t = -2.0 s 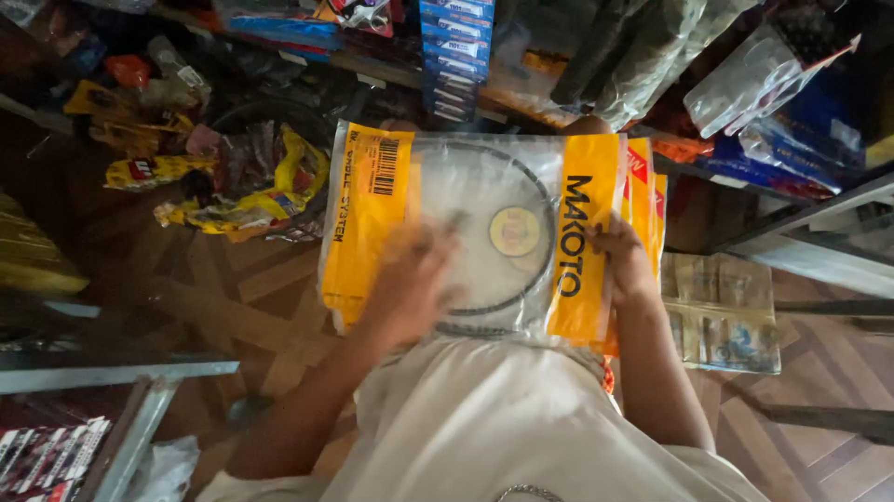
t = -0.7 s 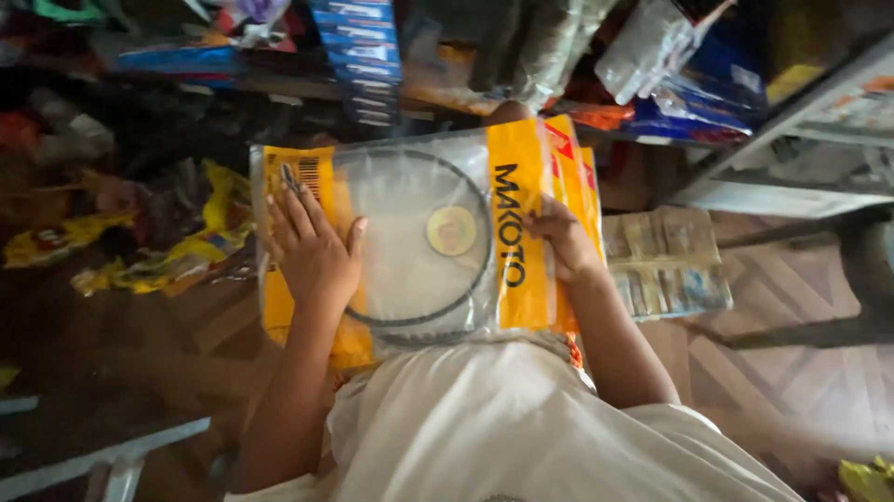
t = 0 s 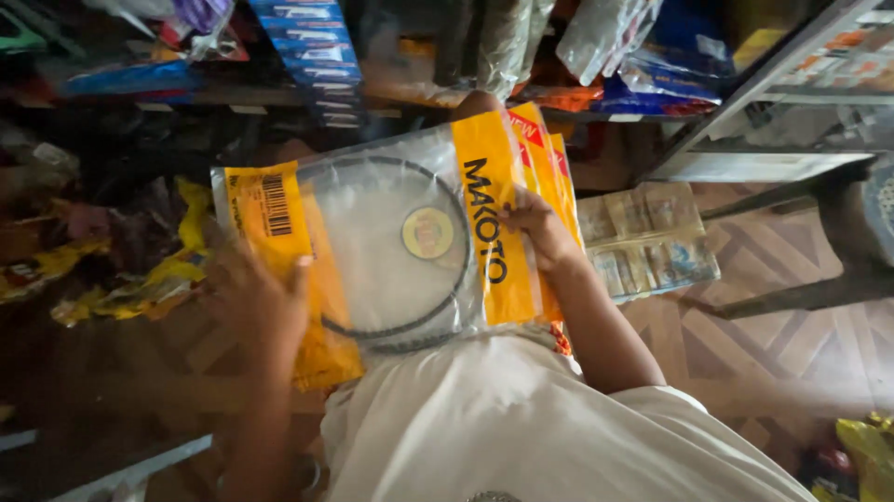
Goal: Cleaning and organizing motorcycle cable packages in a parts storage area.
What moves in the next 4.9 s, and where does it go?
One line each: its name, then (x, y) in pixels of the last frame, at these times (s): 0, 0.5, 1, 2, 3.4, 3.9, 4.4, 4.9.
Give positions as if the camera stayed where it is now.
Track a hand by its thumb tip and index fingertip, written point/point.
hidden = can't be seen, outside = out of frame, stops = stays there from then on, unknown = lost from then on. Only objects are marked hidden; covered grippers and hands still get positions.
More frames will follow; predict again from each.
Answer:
dark gray wiping cloth: (221, 240) (235, 296) (239, 333) (281, 214) (438, 185) (437, 229) (422, 234) (421, 238)
yellow and clear Makoto cable package: (380, 244) (397, 256) (416, 249) (428, 242) (434, 235) (451, 233) (451, 227) (448, 225)
left hand: (305, 262)/(235, 237) (274, 293)/(227, 276) (271, 328)/(250, 292) (336, 247)/(287, 215) (325, 278)/(335, 253) (333, 255)/(350, 244) stops
right hand: (504, 224)/(499, 203) (497, 248)/(487, 220) (533, 234)/(529, 202) (558, 203)/(552, 191) (430, 214)/(448, 166) (451, 216)/(439, 196) (449, 235)/(435, 212) (439, 232)/(422, 209)

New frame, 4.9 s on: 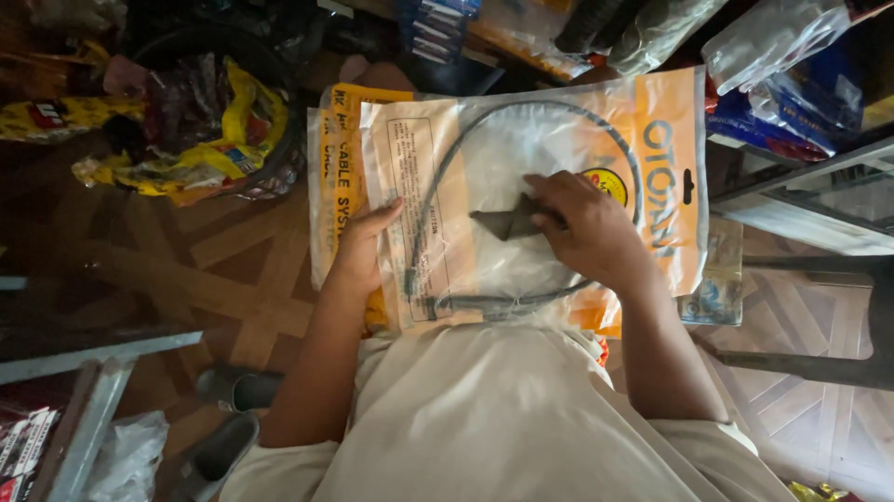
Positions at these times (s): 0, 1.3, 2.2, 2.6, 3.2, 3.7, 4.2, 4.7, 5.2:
dark gray wiping cloth: (517, 218) (744, 141) (496, 136) (436, 235) (628, 221) (612, 135) (464, 201) (552, 187) (793, 240)
yellow and clear Makoto cable package: (531, 206) (517, 206) (536, 205) (527, 196) (495, 197) (474, 184) (508, 192) (506, 201) (515, 82)
left hand: (396, 204)/(411, 196) (393, 208)/(407, 197) (381, 186)/(414, 173) (362, 177)/(402, 180) (355, 176)/(395, 157) (360, 185)/(388, 170) (373, 188)/(403, 176) (396, 200)/(413, 185) (379, 184)/(372, 144)
right hand: (539, 216)/(528, 186) (832, 125)/(825, 111) (430, 174)/(442, 110) (419, 320)/(387, 263) (614, 256)/(636, 210) (589, 145)/(629, 99) (433, 259)/(425, 191) (502, 209)/(506, 154) outside/(873, 209)

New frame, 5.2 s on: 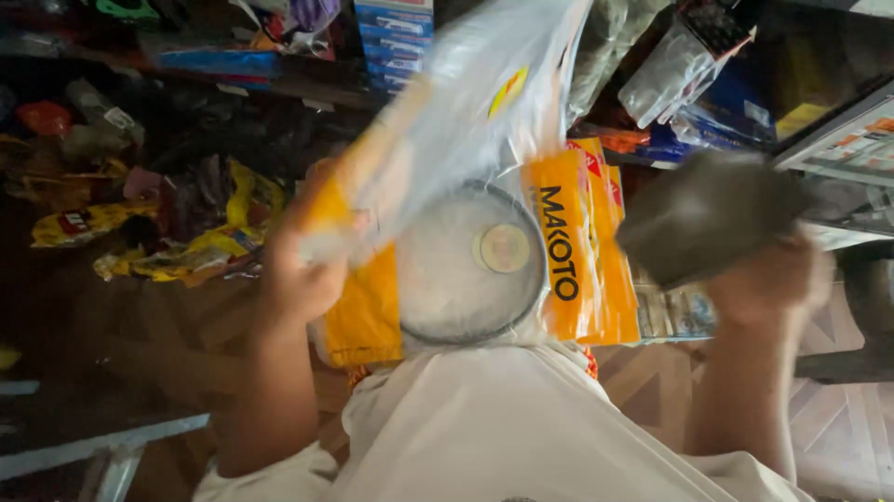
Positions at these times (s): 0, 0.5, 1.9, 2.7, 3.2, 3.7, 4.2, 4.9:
dark gray wiping cloth: (710, 216) (652, 206) (595, 213) (571, 205) (586, 190) (557, 193) (568, 214) (686, 162)
yellow and clear Makoto cable package: (447, 125) (493, 221) (479, 240) outside hidden hidden hidden hidden
yellow and clear Makoto cable package: (458, 262) (458, 262) (458, 262) (458, 262) (458, 262) (458, 262) (473, 248) (509, 257)
left hand: (354, 215)/(346, 187) (424, 306)/(441, 293) (411, 252)/(409, 233) outside unknown
right hand: (792, 212)/(759, 179) (652, 224)/(665, 234) (593, 234)/(589, 205) (543, 207)/(533, 177) (538, 205)/(532, 170) (526, 223)/(543, 163) (529, 226)/(517, 196) (712, 147)/(694, 118)

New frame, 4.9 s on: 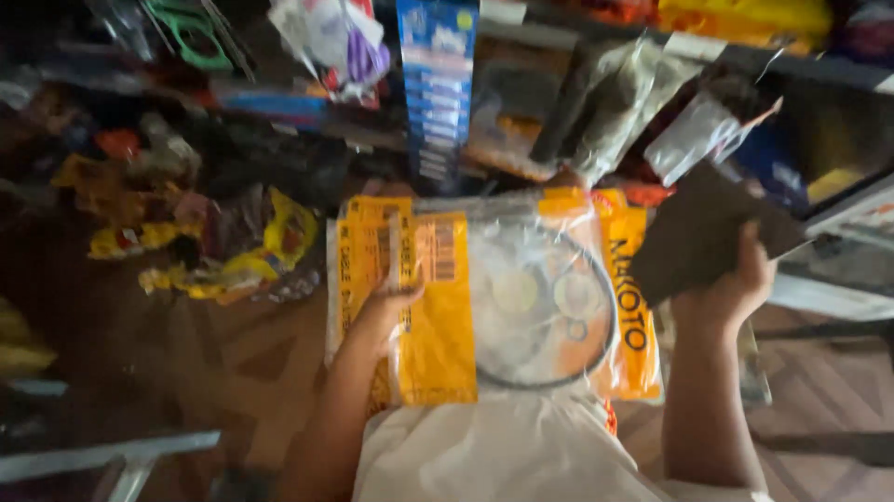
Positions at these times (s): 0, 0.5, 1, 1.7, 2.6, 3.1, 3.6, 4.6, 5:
dark gray wiping cloth: (703, 231) (457, 257) (470, 219) (501, 224) (552, 221) (583, 220) (593, 288) (553, 310) (513, 293)
yellow and clear Makoto cable package: (520, 304) (534, 291) (549, 280) (526, 281) (511, 282) (497, 285) (499, 289) (502, 292) (505, 293)
left hand: (422, 288)/(424, 270) (408, 260)/(429, 252) (400, 259)/(423, 246) (416, 271)/(421, 242) (413, 265)/(424, 245) (420, 274)/(423, 240) stops
right hand: (729, 220)/(712, 188) (430, 292)/(427, 239) (424, 247)/(425, 212) (453, 244)/(462, 193) (488, 236)/(521, 195) (567, 230)/(580, 199) (596, 320)/(608, 283) (538, 347)/(528, 312) (477, 346)/(462, 306)

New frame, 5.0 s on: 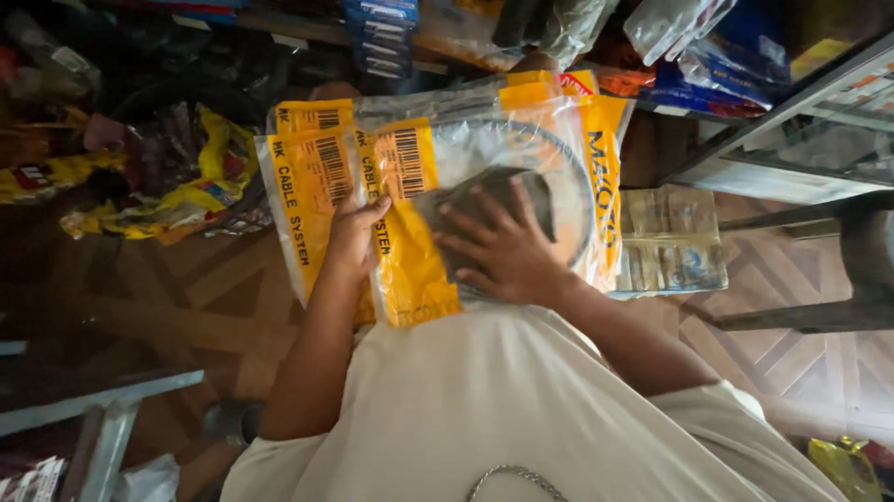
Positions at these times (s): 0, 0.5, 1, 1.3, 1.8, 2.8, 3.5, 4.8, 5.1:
dark gray wiping cloth: (492, 216) (428, 250) (513, 167) (489, 222) (570, 161) (414, 192) (541, 222) (528, 196) (496, 205)
yellow and clear Makoto cable package: (482, 216) (490, 224) (490, 213) (485, 222) (478, 212) (482, 214) (504, 218) (519, 184) (509, 188)
left hand: (388, 201)/(389, 168) (350, 177)/(376, 164) (370, 201)/(382, 183) (362, 193)/(383, 179) (379, 204)/(383, 159) (368, 207)/(369, 173) (403, 196)/(414, 173) (386, 216)/(376, 199) (419, 233)/(420, 207)
right hand: (456, 277)/(437, 235) (421, 314)/(391, 297) (478, 201)/(471, 150) (454, 275)/(441, 227) (542, 190)/(559, 141) (396, 245)/(382, 194) (519, 263)/(507, 221) (519, 232)/(527, 180) (478, 245)/(477, 191)

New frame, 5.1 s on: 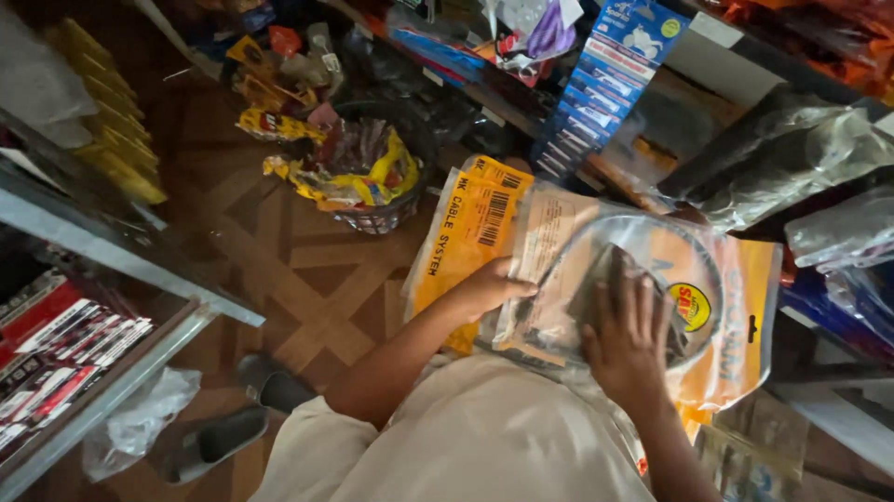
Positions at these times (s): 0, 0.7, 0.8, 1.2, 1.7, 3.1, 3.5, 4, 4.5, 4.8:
dark gray wiping cloth: (622, 300) (661, 265) (634, 225) (524, 228) (532, 259) (701, 258) (663, 218) (586, 221) (641, 256) (551, 264)
yellow and clear Makoto cable package: (636, 293) (629, 290) (619, 287) (616, 276) (612, 275) (585, 261) (587, 279) (595, 274) (601, 276) (607, 267)
left hand: (535, 292)/(543, 273) (519, 289)/(534, 252) (519, 287)/(533, 254) (509, 274)/(523, 253) (478, 255)/(504, 239) (508, 263)/(516, 242) (502, 272)/(514, 247) (502, 265)/(514, 242) (505, 267)/(519, 245) (492, 263)/(509, 240)
right hand: (588, 325)/(610, 281) (625, 258)/(651, 224) (607, 233)/(624, 197) (503, 233)/(495, 203) (499, 287)/(499, 244) (681, 272)/(710, 242) (618, 204)/(627, 185) (544, 245)/(540, 205) (591, 264)/(607, 226) (513, 299)/(515, 256)

